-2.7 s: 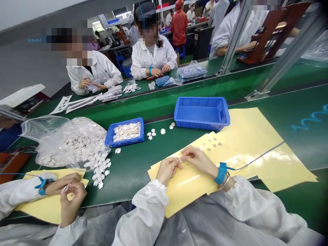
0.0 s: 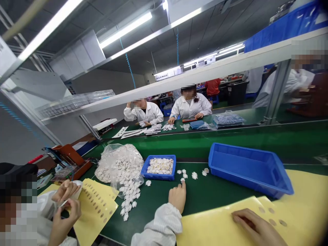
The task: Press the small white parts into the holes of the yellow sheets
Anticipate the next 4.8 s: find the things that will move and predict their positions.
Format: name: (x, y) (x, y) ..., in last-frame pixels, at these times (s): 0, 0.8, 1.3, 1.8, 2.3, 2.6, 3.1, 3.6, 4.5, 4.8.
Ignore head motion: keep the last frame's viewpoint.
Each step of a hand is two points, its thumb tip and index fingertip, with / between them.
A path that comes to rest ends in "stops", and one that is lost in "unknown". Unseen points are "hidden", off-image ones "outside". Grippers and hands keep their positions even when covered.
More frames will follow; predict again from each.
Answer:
small white plastic part: (182, 180) (187, 183) (226, 217) (227, 219) (226, 219) (225, 217) (219, 210) hidden hidden hidden
small white plastic part: (195, 177) (195, 177) (195, 177) (195, 177) (195, 177) (195, 177) (195, 177) (195, 173) (234, 214) (233, 214)
left hand: (182, 188)/(184, 181) (186, 183)/(184, 183) (223, 216)/(222, 223) (226, 219)/(225, 224) (226, 220)/(224, 224) (226, 218)/(224, 222) (221, 195)/(225, 209) (196, 174)/(194, 172) (233, 216)/(234, 221) (232, 216)/(235, 221)
right hand: (235, 216)/(232, 217) (238, 216)/(236, 216) (238, 215)/(236, 217) (228, 218)/(229, 221) (228, 219)/(228, 221) (225, 217)/(228, 218) (227, 207)/(222, 206) (249, 213)/(247, 214) (241, 210)/(241, 213) (235, 213)/(235, 216)

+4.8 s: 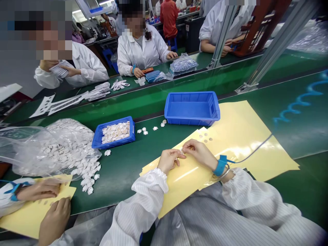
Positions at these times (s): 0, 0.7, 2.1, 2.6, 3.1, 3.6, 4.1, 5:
small white plastic part: (155, 128) (155, 128) (163, 134) (177, 153) (181, 159) (180, 152) stops
left hand: (182, 152)/(184, 154) (183, 152)/(184, 154) (162, 132)/(163, 139) (175, 152)/(179, 151) (183, 154)/(182, 157) stops
right hand: (184, 149)/(184, 151) (183, 150)/(184, 148) (194, 148)/(195, 148) (200, 150)/(201, 148) (188, 149)/(188, 146) (181, 154)/(178, 141) (185, 151)/(185, 153) (182, 153)/(185, 153)

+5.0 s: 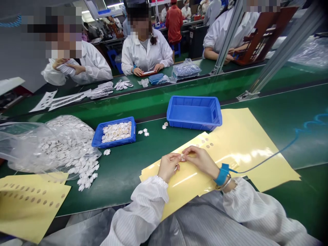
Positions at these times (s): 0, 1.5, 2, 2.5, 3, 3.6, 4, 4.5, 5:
small white plastic part: hidden hidden hidden hidden (151, 148) (151, 148) (151, 138) (182, 155) (183, 157)
left hand: (185, 156)/(183, 158) (170, 136)/(165, 124) (162, 148)/(164, 139) (166, 144)/(163, 142) (138, 123)/(140, 125) (152, 143)/(153, 144) (150, 139)/(150, 142) (181, 156)/(182, 157) (183, 156)/(184, 158)
right hand: (183, 156)/(186, 156) (196, 147)/(193, 147) (197, 147)/(194, 147) (201, 149)/(200, 148) unknown

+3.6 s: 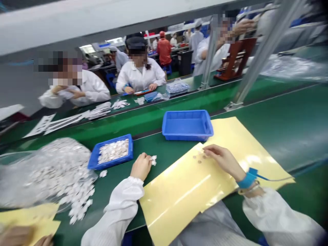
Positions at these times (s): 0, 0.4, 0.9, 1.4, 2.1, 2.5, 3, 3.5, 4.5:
small white plastic part: (150, 160) (150, 154) (181, 168) (182, 171) (182, 171) hidden hidden hidden hidden
small white plastic part: (150, 163) (150, 163) (150, 163) (150, 163) (150, 163) (150, 163) (150, 163) (150, 164) (182, 171)
left hand: (152, 159)/(152, 159) (149, 154)/(149, 157) (181, 169)/(182, 170) (183, 170)/(184, 171) (184, 169)/(184, 171) (180, 166)/(185, 171) (152, 163)/(150, 158) (150, 162)/(145, 165) (184, 174)/(180, 174)
right hand: (206, 152)/(203, 152) (202, 161)/(201, 163) (202, 161)/(203, 161) (183, 167)/(184, 168) (184, 167)/(184, 168) (180, 170)/(180, 169) (199, 157)/(198, 158) (199, 156)/(199, 156) (185, 171)/(185, 171)

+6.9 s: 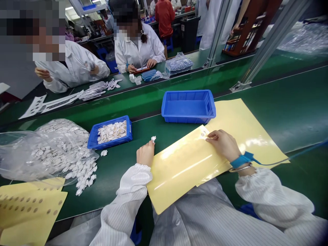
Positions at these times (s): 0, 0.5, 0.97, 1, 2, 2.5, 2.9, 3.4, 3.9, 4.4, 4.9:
small white plastic part: (153, 143) (152, 144) (160, 146) (163, 147) (180, 152) (179, 153) (179, 151) (179, 152) (180, 153) (173, 159) hidden
left hand: (154, 144)/(153, 145) (153, 145)/(150, 145) (163, 145)/(157, 148) (165, 146)/(160, 149) (181, 153)/(179, 156) (181, 153)/(180, 156) (181, 152)/(179, 155) (180, 153)/(178, 155) (181, 152)/(179, 155) (176, 145)/(179, 154) (160, 135)/(158, 145)
right hand: (208, 138)/(209, 138) (208, 137)/(207, 139) (208, 135)/(210, 137) (206, 136)/(207, 136) (182, 150)/(182, 151) (182, 150)/(183, 152) (183, 151)/(183, 152) (182, 150)/(183, 152) (182, 149)/(182, 151) (178, 152)/(179, 153) (201, 135)/(200, 134)

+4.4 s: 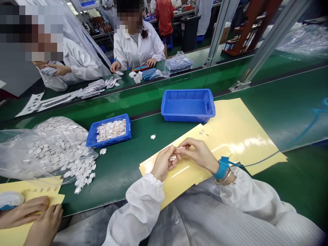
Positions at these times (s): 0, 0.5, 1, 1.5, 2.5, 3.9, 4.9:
small white plastic part: (153, 137) (153, 136) (153, 136) (178, 149) stops
left hand: (176, 144)/(179, 153) (159, 133)/(157, 143) (153, 138)/(153, 136) (175, 147)/(177, 152) (179, 149)/(180, 153) stops
right hand: (177, 150)/(179, 151) (200, 134)/(199, 133) (202, 133)/(202, 134) (202, 133)/(203, 133) (208, 133)/(207, 133) (182, 149)/(183, 149) (179, 152)/(180, 150)

